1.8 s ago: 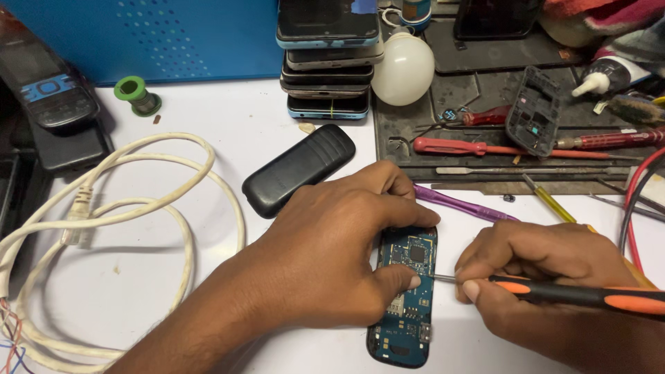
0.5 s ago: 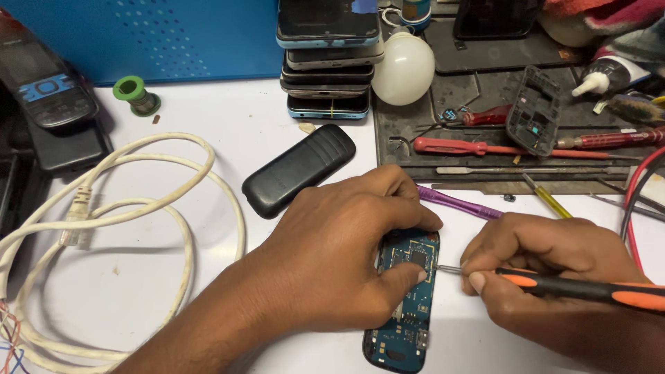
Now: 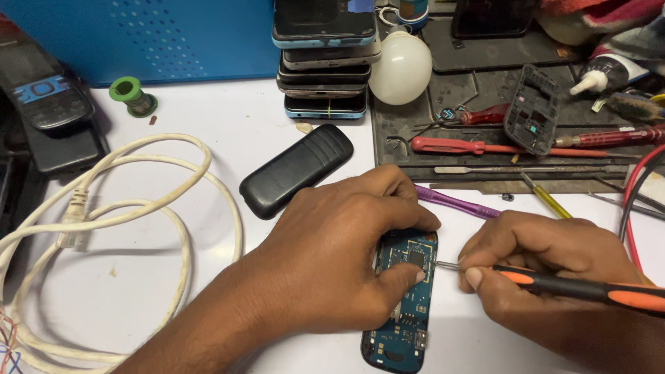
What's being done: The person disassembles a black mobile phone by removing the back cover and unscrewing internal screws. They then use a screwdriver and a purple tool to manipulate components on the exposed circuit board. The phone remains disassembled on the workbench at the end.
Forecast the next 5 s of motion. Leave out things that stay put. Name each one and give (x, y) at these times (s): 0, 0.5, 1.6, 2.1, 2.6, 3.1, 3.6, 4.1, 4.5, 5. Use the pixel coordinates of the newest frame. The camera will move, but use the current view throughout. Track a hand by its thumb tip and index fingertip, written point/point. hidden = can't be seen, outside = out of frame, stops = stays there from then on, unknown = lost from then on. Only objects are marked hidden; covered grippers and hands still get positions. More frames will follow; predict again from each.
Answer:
opened phone with blue circuit board: (401, 298) (400, 299) (401, 299) (399, 300) (399, 299) (398, 300) (399, 300) (397, 301) (399, 300) (419, 290)
orange and black screwdriver: (568, 287) (567, 285) (570, 279) (570, 278) (565, 273) (562, 274) (560, 271) (564, 272) (569, 270) (589, 245)
left hand: (401, 278)/(424, 231) (400, 280)/(422, 232) (408, 281)/(422, 232) (408, 281)/(422, 232) (405, 282)/(422, 234) (405, 281)/(422, 234) (403, 281)/(420, 234) (402, 282)/(420, 234) (405, 282)/(421, 225) (413, 276)/(416, 212)
right hand: (477, 285)/(484, 274) (475, 285)/(485, 276) (477, 275)/(485, 263) (474, 274)/(488, 263) (473, 274)/(480, 262) (471, 274)/(480, 262) (467, 270)/(477, 264) (467, 273)/(476, 264) (481, 268)/(487, 257) (513, 231)/(510, 224)

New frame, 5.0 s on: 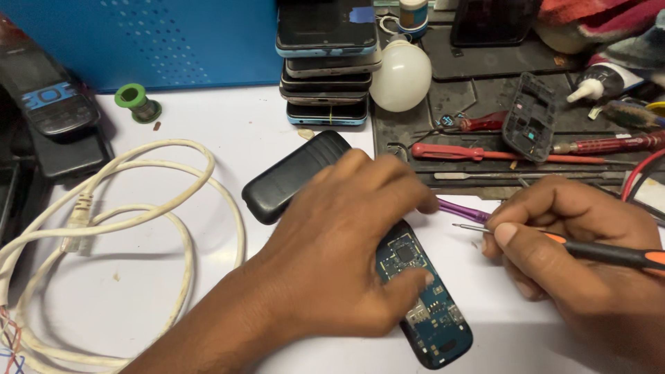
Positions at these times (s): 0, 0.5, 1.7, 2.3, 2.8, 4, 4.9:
opened phone with blue circuit board: (419, 294) (409, 278) stops
orange and black screwdriver: (587, 250) (592, 252) (558, 284) (560, 287) stops
left hand: (413, 280)/(416, 217) (409, 274)/(391, 227) (417, 290)/(417, 229) stops
right hand: (512, 236)/(509, 229) (506, 236)/(504, 227) (471, 277)/(479, 263) (469, 277)/(476, 266) (468, 275)/(475, 265) (472, 273)/(477, 262) (472, 272)/(481, 260)

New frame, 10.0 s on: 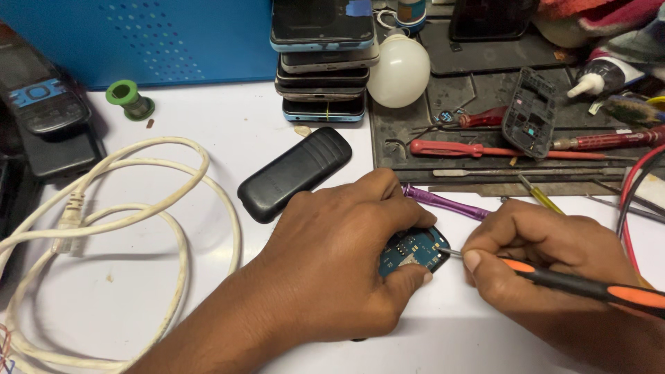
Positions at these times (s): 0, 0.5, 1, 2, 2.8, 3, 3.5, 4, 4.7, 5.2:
opened phone with blue circuit board: (399, 274) (398, 274) (397, 274) (397, 274) (398, 273) (399, 273) (398, 273) (397, 273) (387, 280) (396, 281)
orange and black screwdriver: (570, 283) (567, 283) (566, 283) (571, 283) (573, 282) (573, 281) (573, 282) (571, 278) (558, 267) (552, 293)
left hand: (417, 283)/(418, 226) (415, 281)/(417, 228) (415, 282)/(417, 229) (416, 282)/(419, 229) (414, 282)/(418, 226) (417, 282)/(419, 227) (416, 283)/(416, 226) (414, 285)/(415, 226) (386, 273)/(399, 215) (386, 272)/(409, 219)
right hand: (476, 266)/(488, 257) (473, 269)/(489, 263) (473, 268)/(488, 262) (469, 263)/(485, 258) (474, 264)/(490, 257) (474, 264)/(488, 258) (467, 259)/(482, 255) (472, 263)/(484, 254) (473, 279)/(469, 263) (461, 307)/(469, 294)

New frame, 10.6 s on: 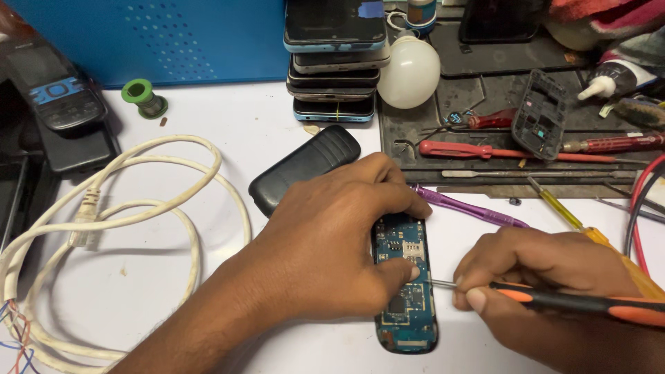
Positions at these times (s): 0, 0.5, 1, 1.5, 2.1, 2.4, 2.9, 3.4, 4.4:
left hand: (396, 273)/(411, 220) (405, 284)/(414, 214) (404, 285)/(415, 220) stops

